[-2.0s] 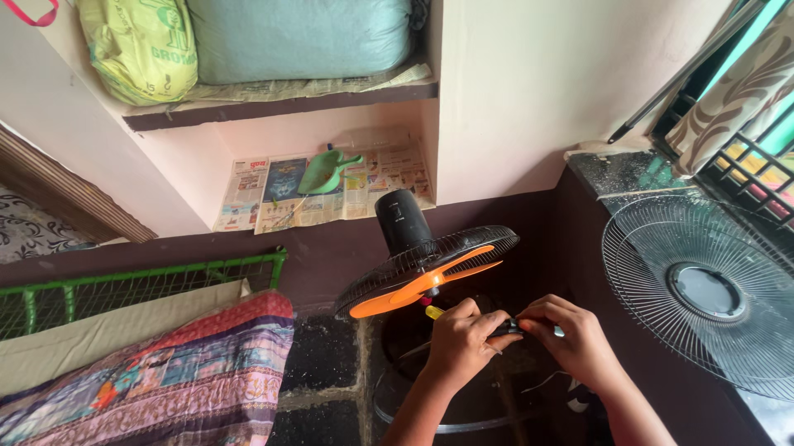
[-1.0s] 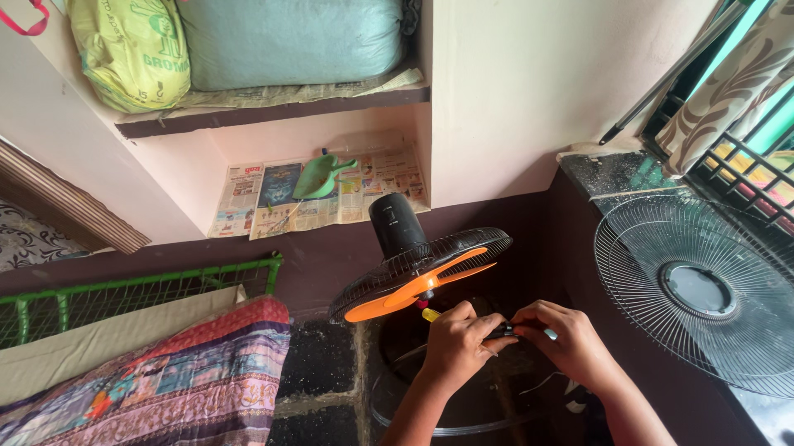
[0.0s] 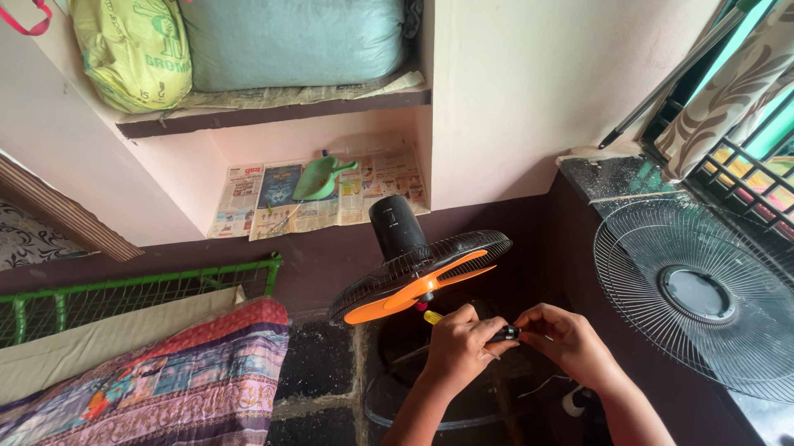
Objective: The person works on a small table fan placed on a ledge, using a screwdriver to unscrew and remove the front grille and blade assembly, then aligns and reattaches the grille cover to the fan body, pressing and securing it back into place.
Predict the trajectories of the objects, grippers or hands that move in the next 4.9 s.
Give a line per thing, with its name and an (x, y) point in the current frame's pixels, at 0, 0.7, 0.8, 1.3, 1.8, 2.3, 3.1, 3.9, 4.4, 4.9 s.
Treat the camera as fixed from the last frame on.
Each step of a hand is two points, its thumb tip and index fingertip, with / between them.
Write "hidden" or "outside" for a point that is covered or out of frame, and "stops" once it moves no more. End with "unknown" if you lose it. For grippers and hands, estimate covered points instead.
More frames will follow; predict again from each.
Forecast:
yellow-handled screwdriver: (433, 317) (431, 317) (431, 317) (431, 318) (431, 317) (429, 318) (429, 316) (422, 311) (413, 310) (414, 306)
black plastic grille rim ring: (471, 384) (472, 384) (473, 384) (473, 385) (472, 384) (472, 384) (472, 382) (457, 376) (448, 371) (445, 366)
left hand: (516, 345)/(502, 321) (514, 345)/(499, 320) (512, 345)/(499, 319) (513, 347)/(499, 321) (513, 346)/(498, 319) (511, 345)/(497, 318) (511, 341)/(496, 314) (497, 338)/(487, 315) (488, 335)/(478, 312) (485, 335)/(476, 310)
right hand: (521, 337)/(518, 325) (520, 338)/(518, 324) (520, 342)/(516, 321) (521, 337)/(518, 322) (519, 334)/(520, 322) (521, 331)/(518, 310) (517, 331)/(512, 314) (508, 335)/(506, 321) (493, 333)/(500, 319) (491, 333)/(495, 309)

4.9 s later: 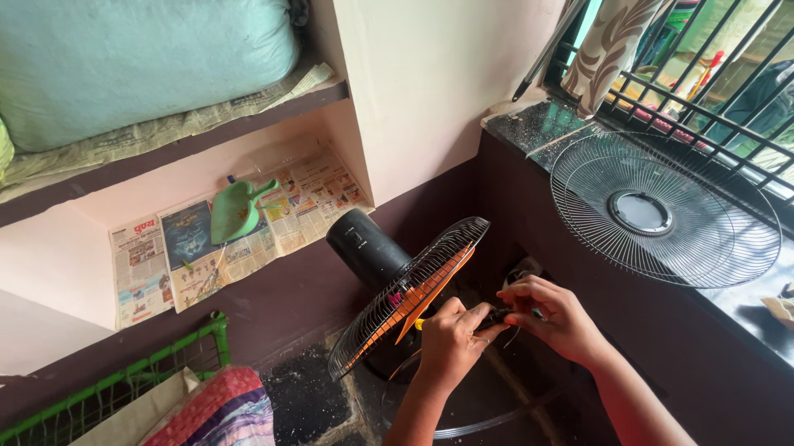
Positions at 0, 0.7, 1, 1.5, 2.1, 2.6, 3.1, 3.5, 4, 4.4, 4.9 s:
yellow-handled screwdriver: (421, 325) (420, 320) (446, 307) (538, 283) (563, 297) (570, 306) (577, 315) (582, 322) (633, 331) (670, 338) (680, 345)
round wire front fan grille: (643, 212) (643, 212) (643, 212) (643, 212) (643, 212) (643, 212) (639, 181) stops
black plastic grille rim ring: (478, 374) (479, 371) (498, 361) (578, 325) (644, 337) (590, 294) (588, 317) (632, 309) (696, 314) (689, 341) (698, 350)
left hand: (503, 326)/(486, 304) (501, 320)/(488, 300) (525, 315)/(516, 292) (620, 309)/(610, 286) (629, 303)/(621, 292) (597, 297)/(588, 284) (621, 303)/(612, 291) (654, 314)/(633, 300) (715, 324)/(695, 312) (709, 319)/(705, 311) (709, 327)/(712, 314)
right hand: (508, 321)/(502, 295) (540, 291)/(534, 286) (535, 315)/(528, 299) (613, 305)/(611, 310) (663, 302)/(664, 311) (693, 301)/(713, 267) (639, 253)/(649, 243) (708, 279)/(706, 276) (746, 297)/(737, 283) (770, 310)/(767, 284) (760, 326)/(755, 305)

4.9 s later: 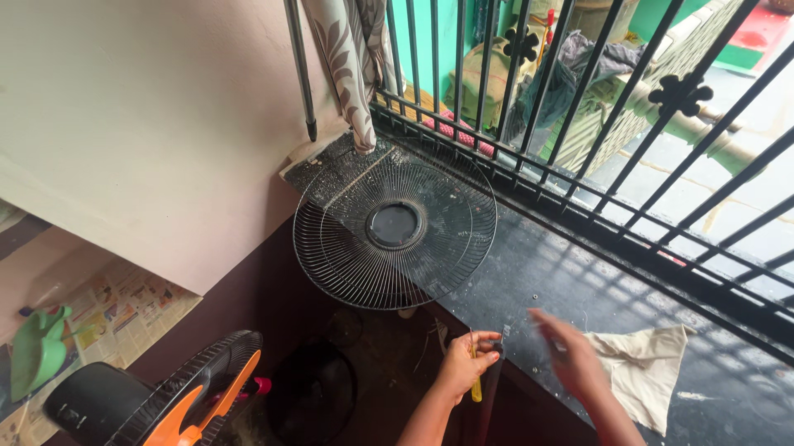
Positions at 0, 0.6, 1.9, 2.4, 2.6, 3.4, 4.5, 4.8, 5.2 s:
yellow-handled screwdriver: (475, 384) (472, 396) hidden hidden hidden hidden (569, 346) (569, 346) hidden
black plastic grille rim ring: (491, 384) (491, 393) (471, 362) (469, 367) (477, 374) (509, 377) (419, 393) outside outside
small metal screw: hidden hidden (465, 349) (465, 352) (456, 342) (532, 288) hidden hidden hidden
left hand: (498, 355)/(501, 337) (499, 361)/(491, 355) (468, 353)/(462, 351) (464, 357)/(456, 358) (455, 349)/(450, 350) (550, 278)/(529, 268) (407, 406)/(405, 407) outside outside
right hand: (545, 335)/(538, 313) (507, 344)/(506, 346) (479, 348)/(472, 340) (482, 333)/(469, 322) (490, 337)/(477, 326) (517, 353)/(503, 339) (431, 390)/(430, 374) outside/(309, 442) outside

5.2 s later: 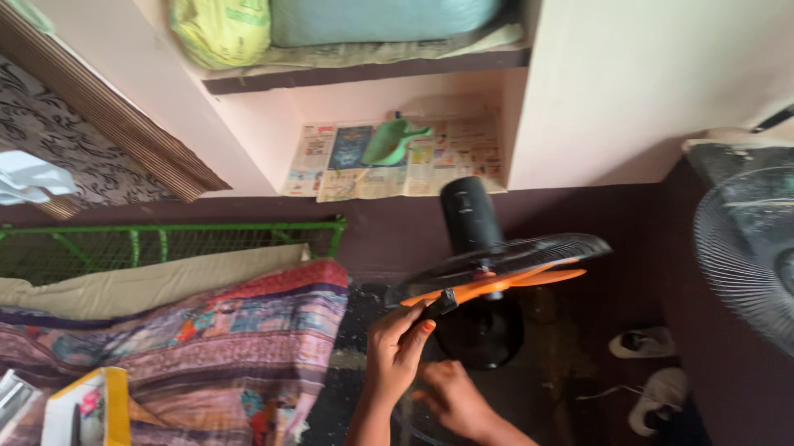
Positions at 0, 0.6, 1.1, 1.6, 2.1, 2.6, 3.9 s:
black plastic grille rim ring: (424, 334) (421, 302) (408, 310) (422, 302) (423, 305) (416, 318) (402, 305)
black fan with orange blades: (494, 264) (494, 264) (494, 264) (494, 264) (494, 264) (427, 273) (445, 251)
left hand: (433, 319)/(433, 303) (433, 304)/(426, 278) (415, 307)/(417, 287) (417, 308)/(420, 293) (433, 300)/(438, 273) (433, 304)/(437, 271) (416, 289)/(428, 259)
right hand: (423, 395)/(414, 368) (453, 295)/(453, 273) (443, 287)/(444, 271) (458, 285)/(457, 271) (467, 286)/(467, 270) (485, 276)/(490, 272) (589, 294)/(589, 292)

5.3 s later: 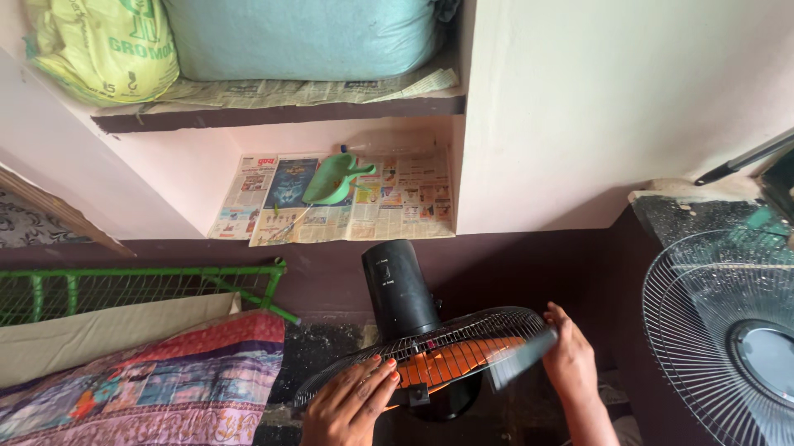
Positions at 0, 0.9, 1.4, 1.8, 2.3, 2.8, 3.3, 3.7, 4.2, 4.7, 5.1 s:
black plastic grille rim ring: (434, 384) (431, 381) (426, 378) (423, 385) (420, 382) (419, 382) (416, 378) (429, 368) (438, 360) stops
black fan with orange blades: (422, 347) (416, 346) (411, 349) (410, 351) (407, 353) (406, 352) (404, 348) (414, 341) (421, 337) stops
left hand: (388, 394)/(393, 374) (387, 396)/(396, 370) (395, 395)/(412, 374) (401, 391)/(415, 372) (408, 396)/(429, 367) (409, 387)/(448, 368) (427, 378)/(471, 378) (427, 380)/(461, 370) (434, 384)/(461, 371) stops
right hand: (555, 325)/(557, 305) (548, 330)/(543, 308) (545, 331)/(541, 304) (540, 333)/(540, 303) (541, 335)/(535, 310) (542, 336)/(536, 311) (541, 333)/(536, 310) (533, 345)/(551, 324) (471, 336)/(467, 335) (474, 325)/(460, 322) (463, 336)/(454, 334)

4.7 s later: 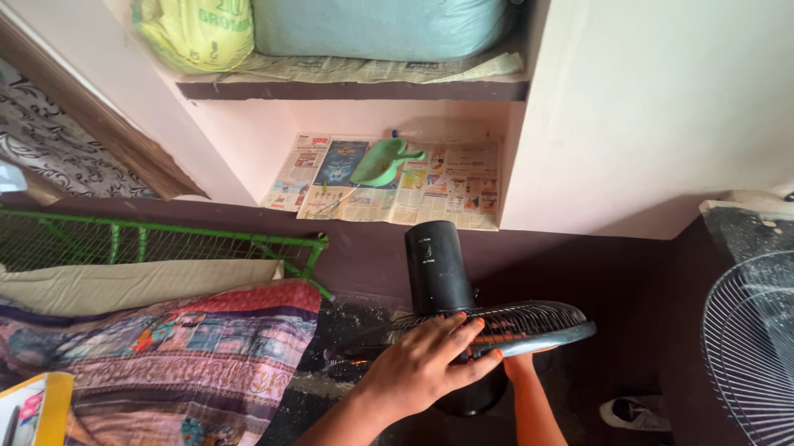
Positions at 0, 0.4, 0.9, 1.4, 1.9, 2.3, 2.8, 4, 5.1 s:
black plastic grille rim ring: (465, 348) (466, 348) (466, 348) (463, 348) (463, 350) (460, 350) (458, 352) (438, 358) (445, 360)
black fan with orange blades: (454, 320) (455, 319) (454, 318) (451, 315) (451, 316) (449, 317) (447, 319) (427, 324) (439, 327)
left hand: (467, 361)/(498, 351) (465, 360)/(496, 351) (462, 362)/(490, 348) (460, 360)/(491, 350) (459, 365)/(486, 352) (457, 367)/(483, 352) (463, 366)/(466, 339) (447, 390)/(433, 307) (350, 367)/(346, 355)
right hand: (508, 318)/(493, 313) (495, 328)/(486, 325) (541, 327)/(543, 316) (543, 321)/(539, 319) (542, 325)/(536, 321) (579, 334)/(592, 315) (581, 329)/(585, 310) (465, 358)/(470, 340) (461, 360)/(468, 338)

